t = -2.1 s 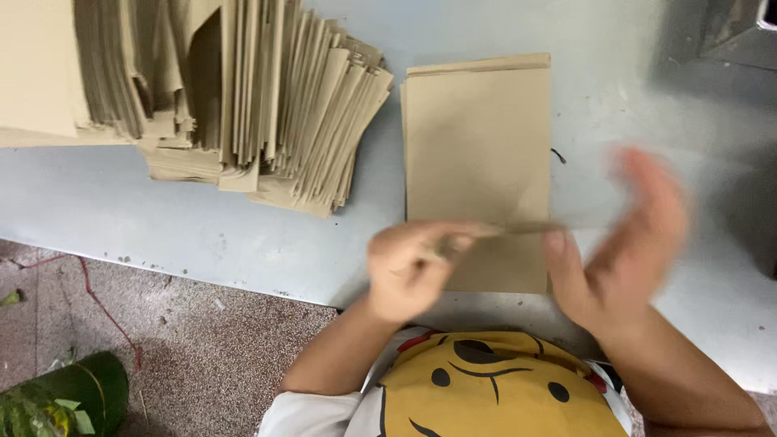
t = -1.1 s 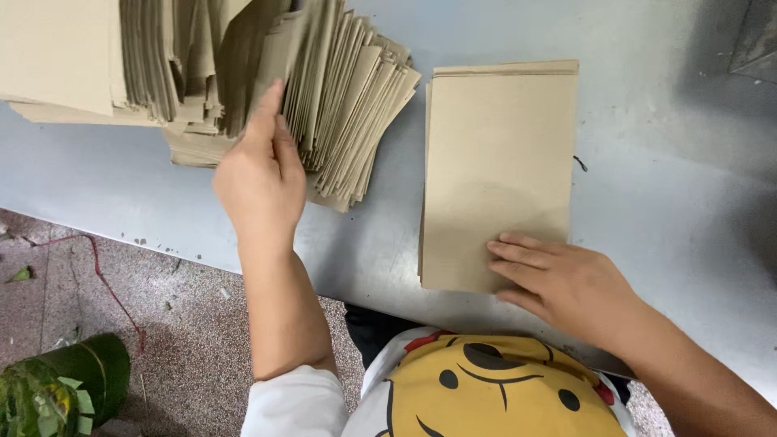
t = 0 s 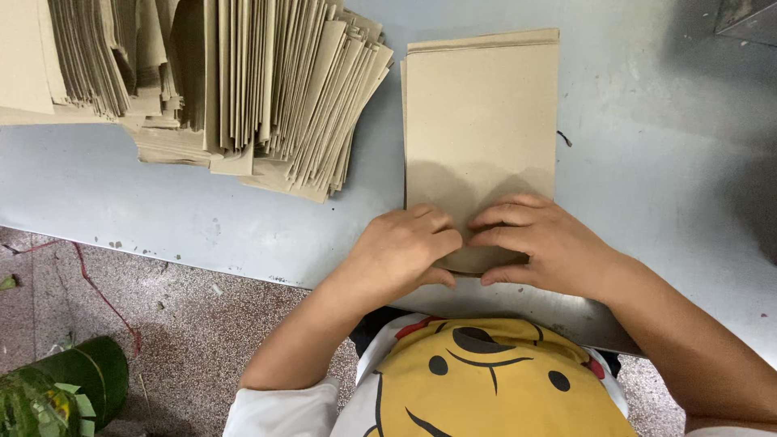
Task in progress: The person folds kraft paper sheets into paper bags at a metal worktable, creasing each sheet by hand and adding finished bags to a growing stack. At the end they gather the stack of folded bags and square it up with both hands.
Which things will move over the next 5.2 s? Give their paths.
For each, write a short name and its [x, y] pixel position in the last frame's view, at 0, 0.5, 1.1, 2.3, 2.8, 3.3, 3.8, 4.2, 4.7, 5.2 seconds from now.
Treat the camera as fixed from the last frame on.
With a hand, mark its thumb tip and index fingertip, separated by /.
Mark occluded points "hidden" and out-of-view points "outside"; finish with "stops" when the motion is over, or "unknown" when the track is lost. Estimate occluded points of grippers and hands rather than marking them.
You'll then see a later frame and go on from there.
kraft paper sheet: [481, 155] [453, 206] [483, 207] [529, 227] [260, 27] [212, 62] stops
kraft paper sheet: hidden [481, 157] [481, 157] [481, 157] [481, 157] [481, 157] [481, 157] [479, 155] [480, 154] [452, 216]
left hand: [447, 288]/[450, 247] [451, 274]/[366, 148] [460, 244]/[437, 207] [439, 263]/[469, 226] [255, 109]/[253, 74] [419, 242]/[416, 213] [445, 284]/[453, 261] [446, 284]/[443, 254] [437, 277]/[447, 254] [466, 259]/[417, 155]
right hand: [485, 282]/[474, 243] [512, 261]/[494, 241] [516, 208]/[510, 188] [623, 212]/[645, 168] [492, 285]/[486, 247] [482, 283]/[481, 247] [485, 286]/[474, 239] [487, 282]/[481, 243] [496, 278]/[478, 241] [527, 259]/[514, 229]

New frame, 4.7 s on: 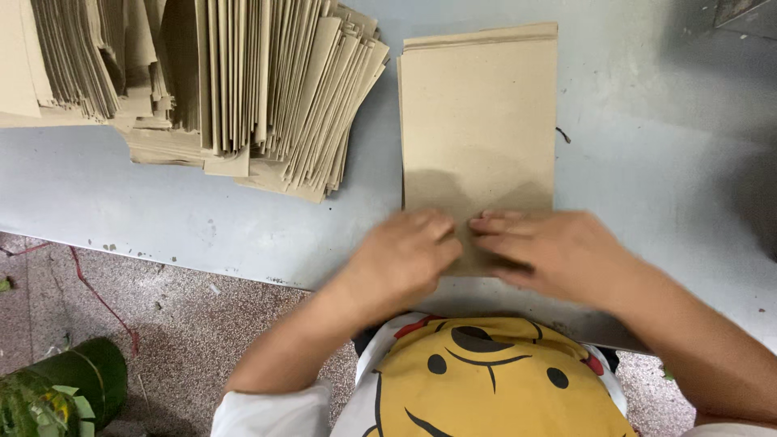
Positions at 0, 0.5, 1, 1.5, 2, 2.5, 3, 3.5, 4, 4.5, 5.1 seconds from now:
kraft paper sheet: [478, 152] [451, 216] [509, 223] [543, 235] [524, 232] [230, 51] [195, 56] stops
kraft paper sheet: hidden [478, 154] [478, 154] [478, 154] [478, 154] [478, 154] [478, 154] [477, 156] [479, 154] [479, 154] [487, 194]
left hand: [435, 275]/[445, 252] [464, 258]/[415, 154] [481, 236]/[479, 205] [473, 247]/[482, 234] [448, 258]/[481, 225] [259, 137]/[251, 100] [407, 222]/[394, 192] [437, 284]/[442, 251] [441, 283]/[447, 240] [439, 256]/[448, 240] [465, 223]/[444, 165]
right hand: [495, 276]/[477, 238] [526, 257]/[513, 227] [521, 228]/[550, 174] [551, 230]/[636, 184] [605, 150]/[601, 164] [485, 284]/[475, 238] [481, 279]/[471, 234] [484, 280]/[471, 232] [485, 282]/[470, 233] [476, 276]/[468, 227] [522, 208]/[558, 134]

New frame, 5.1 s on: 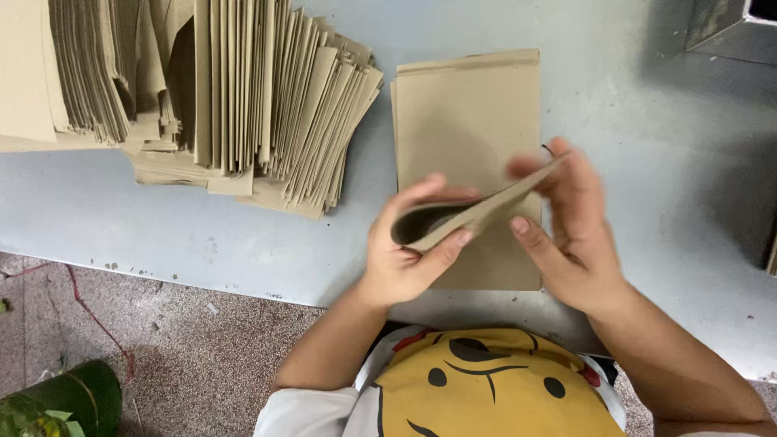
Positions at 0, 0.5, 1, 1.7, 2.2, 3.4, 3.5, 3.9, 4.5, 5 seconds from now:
kraft paper sheet: [480, 209] [496, 216] [521, 242] [210, 134] [223, 82] [212, 78] stops
kraft paper sheet: [469, 152] [469, 152] [469, 152] [469, 152] [469, 152] [467, 173] [467, 167] [479, 234] [486, 225] [546, 265]
left hand: [461, 238]/[438, 181] [470, 244]/[464, 216] [521, 273]/[529, 262] [175, 332]/[111, 317] [274, 139]/[264, 120] [440, 275]/[447, 260] [448, 257]/[419, 208] [466, 245]/[453, 222] [462, 233]/[462, 226] [487, 296]/[478, 291]
right hand: [515, 222]/[546, 151] [529, 224]/[548, 194] [540, 281]/[552, 273] [537, 231]/[554, 194] [491, 297]/[480, 262] [473, 281]/[460, 254] [492, 270]/[474, 252] [540, 227]/[575, 166] [544, 213]/[573, 167] [634, 197]/[628, 207]

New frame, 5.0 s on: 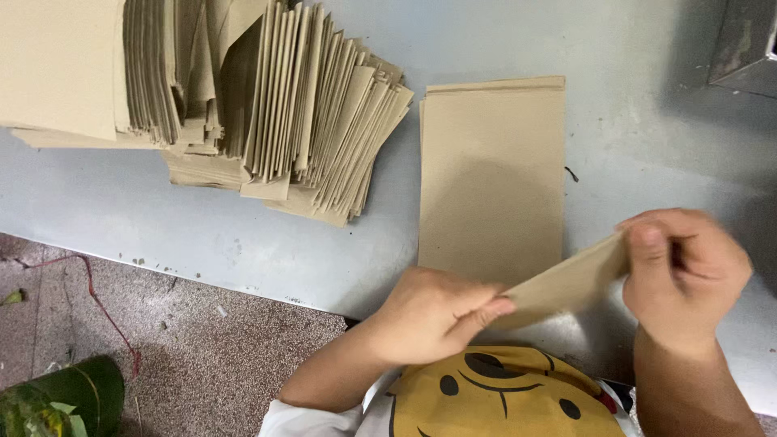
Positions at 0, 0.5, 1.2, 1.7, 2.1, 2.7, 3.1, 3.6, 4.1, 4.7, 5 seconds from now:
kraft paper sheet: [565, 285] [219, 118] [267, 94] [251, 89] [251, 89] [251, 89] [251, 89] [251, 89] [251, 89] hidden hidden
kraft paper sheet: [492, 194] [492, 194] [492, 194] [490, 187] [468, 212] [504, 254] [517, 245] [560, 288] [448, 160] [265, 95] [247, 94]
left hand: [502, 313]/[492, 308] [201, 250]/[185, 221] [283, 153]/[282, 130] [449, 297]/[462, 272] [479, 277]/[467, 224] [493, 267]/[470, 233] [462, 259]/[458, 234] [520, 304]/[530, 288] [333, 264]/[342, 244] [308, 161]/[250, 114] [450, 302]/[447, 271]
right hand: [653, 223]/[646, 233] [482, 309]/[477, 266] [482, 314]/[473, 276] [494, 300]/[478, 267] [534, 284]/[522, 267] [532, 256]/[542, 226] [546, 248]/[553, 227] [586, 255]/[592, 253] [605, 205]/[620, 191] [488, 310]/[482, 277] [492, 304]/[485, 274]

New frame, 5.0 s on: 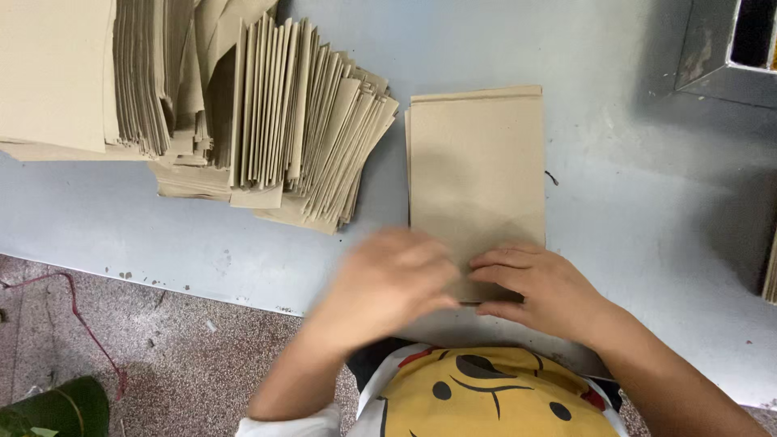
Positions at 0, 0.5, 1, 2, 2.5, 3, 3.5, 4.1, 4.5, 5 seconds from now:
kraft paper sheet: [477, 198] [476, 197] [477, 194] [506, 236] [491, 241] [505, 282] [528, 242] [256, 115] [234, 109] [234, 109]
left hand: [441, 307]/[438, 276] [460, 300]/[446, 292] [450, 306]/[448, 279] [472, 254]/[464, 230] [446, 243]/[441, 223] [492, 287]/[492, 273] [415, 290]/[431, 267] [275, 167]/[253, 137] [455, 308]/[451, 283] [446, 311]/[443, 285]
right hand: [483, 309]/[475, 279] [486, 311]/[482, 283] [492, 292]/[491, 283] [537, 245]/[552, 197] [527, 245]/[523, 218] [516, 270]/[526, 238] [620, 194]/[615, 189] [494, 314]/[483, 274] [496, 316]/[480, 274] [492, 316]/[484, 281]

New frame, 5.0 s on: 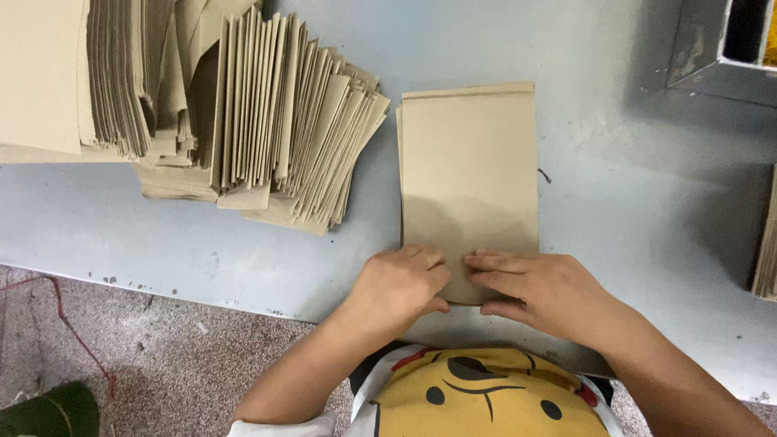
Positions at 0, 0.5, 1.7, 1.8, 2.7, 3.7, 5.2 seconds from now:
kraft paper sheet: [470, 197] [470, 190] [502, 289] [525, 291] [239, 121] [220, 108] [220, 108]
kraft paper sheet: hidden hidden [472, 195] [472, 195] [472, 195] [469, 250] [396, 241]
left hand: [440, 310]/[437, 284] [440, 273]/[446, 246] [504, 292]/[497, 282] [496, 300]/[488, 296] [260, 168]/[248, 140] [463, 295]/[424, 200] [312, 282]/[308, 250]
right hand: [486, 314]/[478, 280] [490, 286]/[470, 260] [504, 259]/[514, 249] [541, 241]/[549, 242] [483, 307]/[477, 279] [538, 274]/[522, 258] [558, 241]/[572, 218]

